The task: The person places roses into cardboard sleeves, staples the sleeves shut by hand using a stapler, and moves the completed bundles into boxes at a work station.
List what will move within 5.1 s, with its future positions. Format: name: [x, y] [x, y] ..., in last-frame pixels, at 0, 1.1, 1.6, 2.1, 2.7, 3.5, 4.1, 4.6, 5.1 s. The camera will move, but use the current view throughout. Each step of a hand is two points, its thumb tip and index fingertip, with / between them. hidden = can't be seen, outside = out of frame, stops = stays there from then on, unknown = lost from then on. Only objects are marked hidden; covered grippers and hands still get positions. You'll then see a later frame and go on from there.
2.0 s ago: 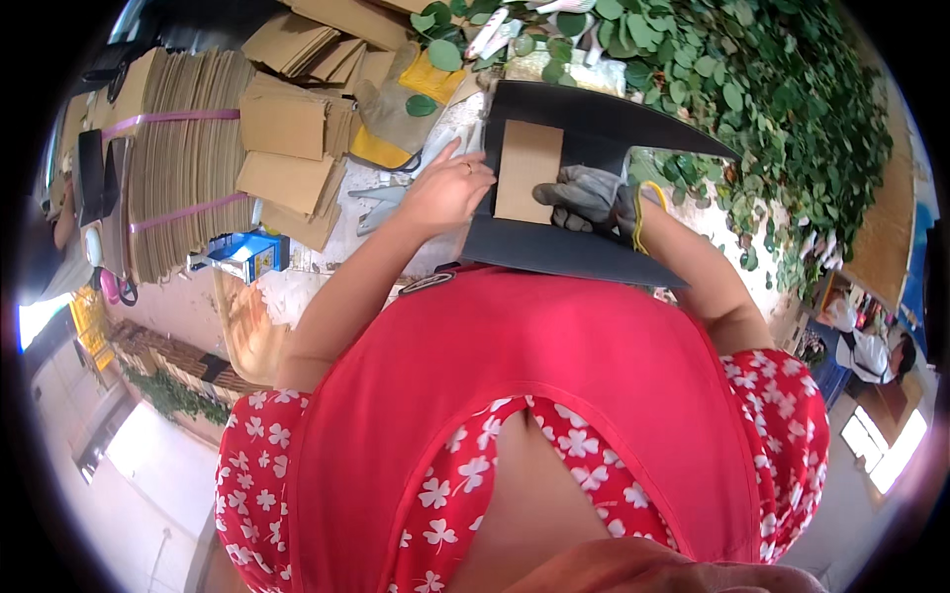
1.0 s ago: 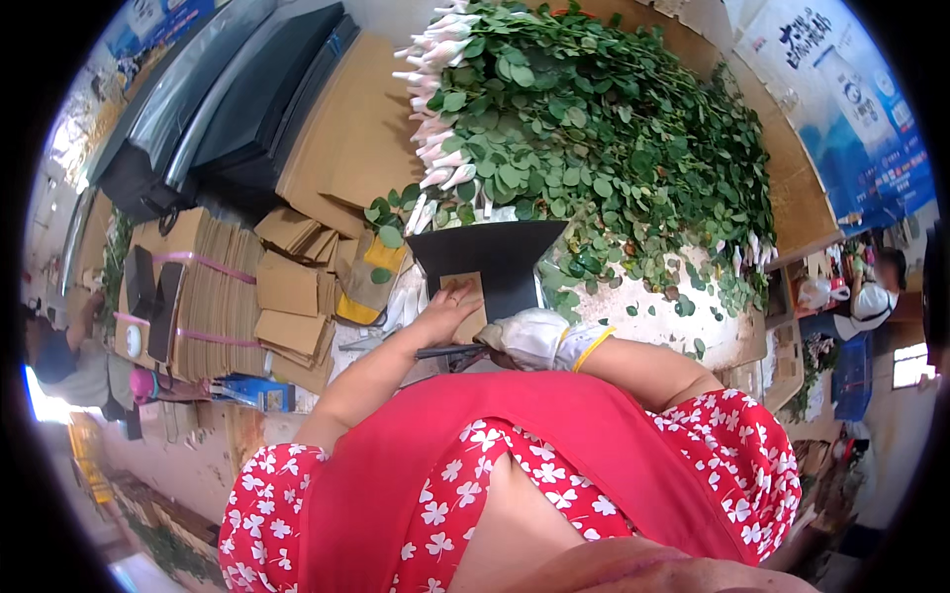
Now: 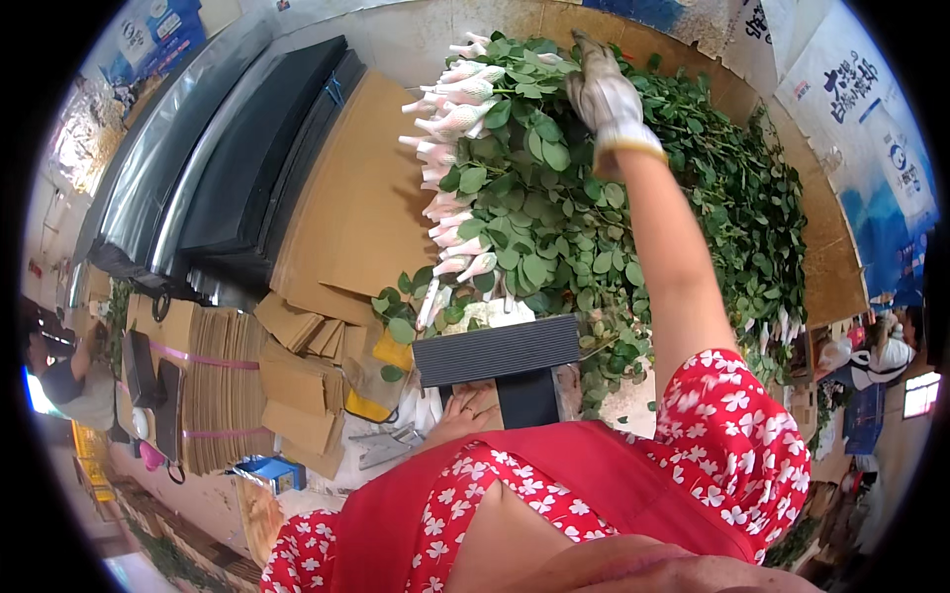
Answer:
bunch of pink roses: [549, 71] [528, 162] [602, 83] [623, 22] [739, 84] [525, 354] [511, 366] [519, 352] [532, 340]
white foam net sleeves: hidden [445, 172] [524, 63] hidden hidden [474, 373] [480, 363] [395, 406] [453, 433]
left hand: [482, 434]/[492, 408] [413, 163]/[457, 155] [431, 62]/[458, 56] [457, 89]/[463, 71] [445, 79]/[440, 65] [422, 400]/[433, 346] [440, 399]/[405, 376] [372, 437]/[360, 421] [415, 480]/[394, 464]
right hand: [557, 89]/[553, 69] [573, 165]/[562, 155] [632, 94]/[613, 64] [635, 5]/outside outside [562, 343]/[544, 309] [561, 349]/[538, 312] [560, 346]/[542, 312] [553, 344]/[542, 307]

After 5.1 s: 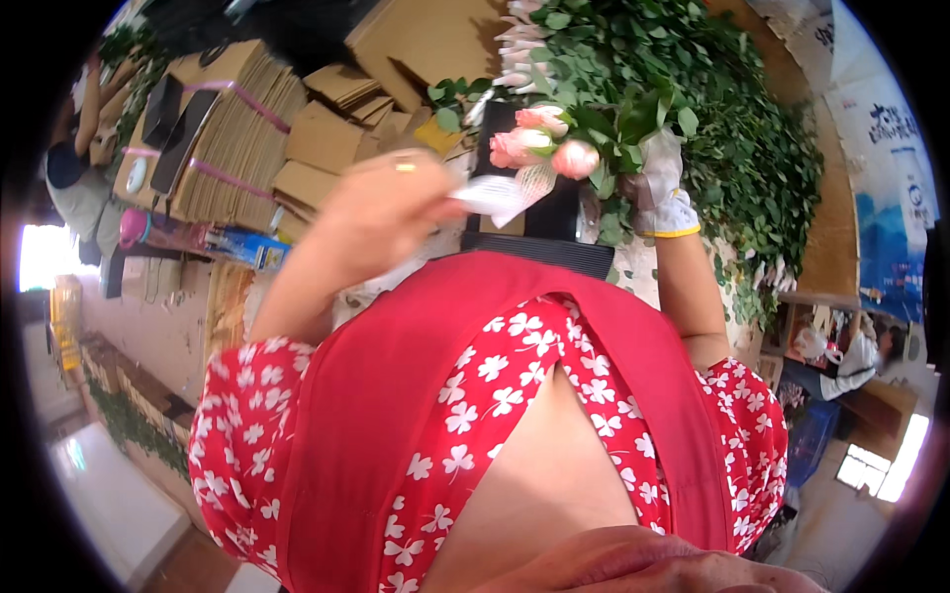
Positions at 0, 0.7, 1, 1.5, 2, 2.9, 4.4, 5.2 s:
bunch of pink roses: [594, 141] [693, 111] [807, 148] [671, 83] [667, 115] [553, 198] [546, 192] [543, 197]
white foam net sleeves: [497, 194] [492, 182] [374, 212] [365, 211] stops
single pink rose: hidden hidden hidden [470, 124] [454, 143] stops
left hand: [457, 211]/[440, 185] [452, 202]/[440, 189] [374, 239]/[357, 221] [508, 226]/[509, 221] [494, 235]/[500, 233] [482, 218]/[501, 200] [493, 260]/[506, 245] [493, 256]/[507, 240]
right hand: [613, 150]/[614, 114] [732, 107]/[707, 83] [867, 175]/[873, 148] [709, 118]/[716, 112] [700, 100]/[706, 78] [598, 232]/[589, 222] [554, 213]/[559, 214] [526, 235]/[518, 227]

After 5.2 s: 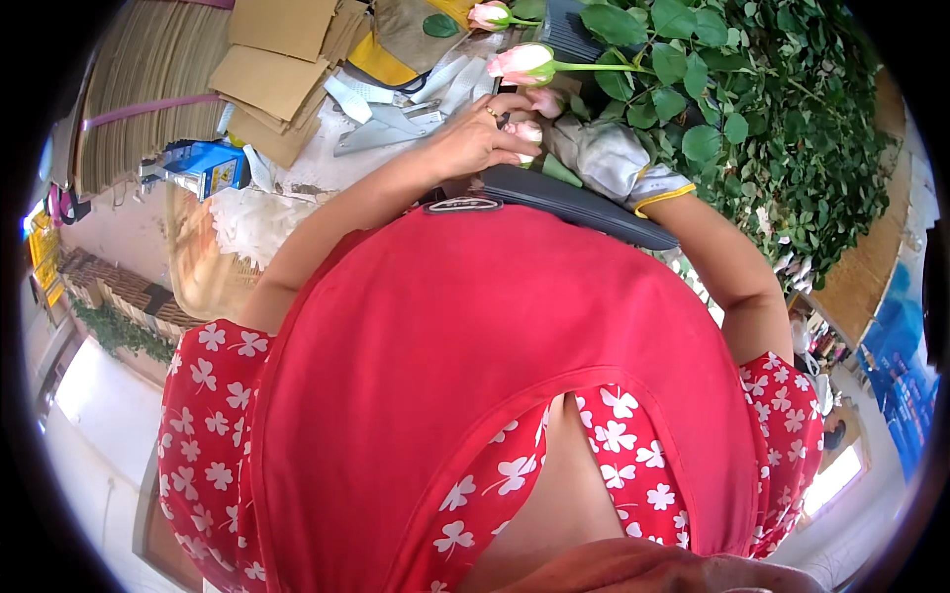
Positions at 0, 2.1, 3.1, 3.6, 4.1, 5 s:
bunch of pink roses: [594, 107] [558, 138] [584, 141] [583, 141] [581, 139] [570, 140]
single pink rose: [493, 16] [493, 16] hidden [730, 33] [533, 79] [546, 84]
left hand: [515, 164]/[538, 150] [519, 145]/[544, 111] [517, 124]/[531, 82] [517, 120]/[530, 84] [521, 132]/[535, 101] [517, 127]/[534, 95]
right hand: [561, 146]/[552, 132] [566, 118]/[554, 97] [906, 235]/[913, 190] [821, 234]/[833, 206] [686, 162]/[674, 140] [638, 149]/[635, 117]

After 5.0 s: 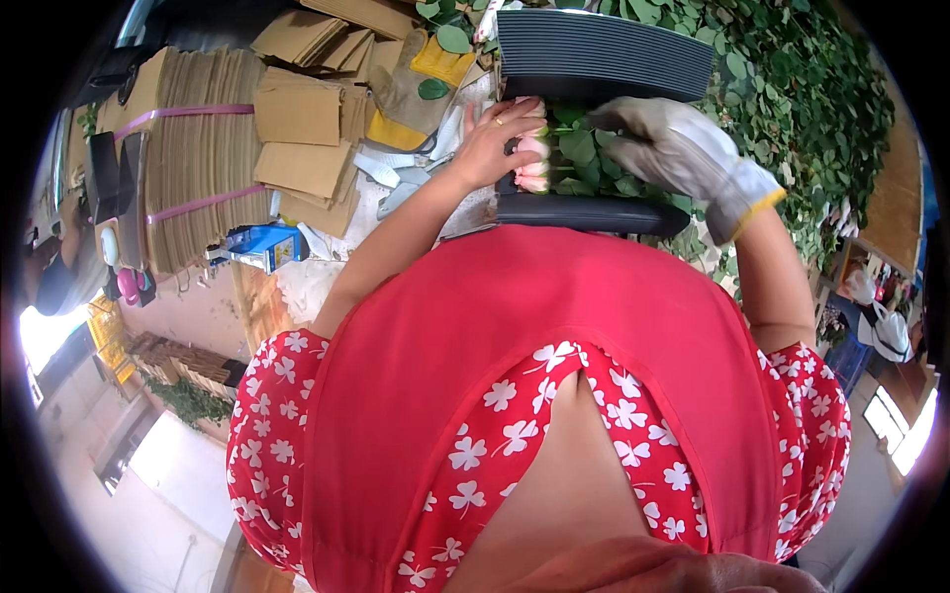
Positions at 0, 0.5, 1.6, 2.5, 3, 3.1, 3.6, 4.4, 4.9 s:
bunch of pink roses: [576, 156] [567, 168] [563, 159] [605, 153] [577, 158] [587, 167] [571, 186] hidden hidden
black corrugated sheet: hidden hidden hidden hidden outside [556, 25] [607, 48] [615, 23] [605, 34]
small brown cardboard piece: hidden hidden hidden hidden hidden hidden hidden [297, 122] [548, 152]
left hand: [531, 157]/[537, 124] [532, 148]/[533, 119] [529, 183]/[528, 147] [537, 173]/[541, 141] [491, 151]/[525, 142] [470, 135]/[509, 148] [539, 158]/[527, 126] [556, 194]/[562, 139] [557, 177]/[565, 115]
right hand: [629, 145]/[619, 116] [576, 139]/[567, 128] [567, 159]/[558, 149] [447, 23]/[438, 9] outside [731, 94]/[684, 46] [588, 160]/[561, 134] [365, 119]/[314, 115] [594, 156]/[571, 125]

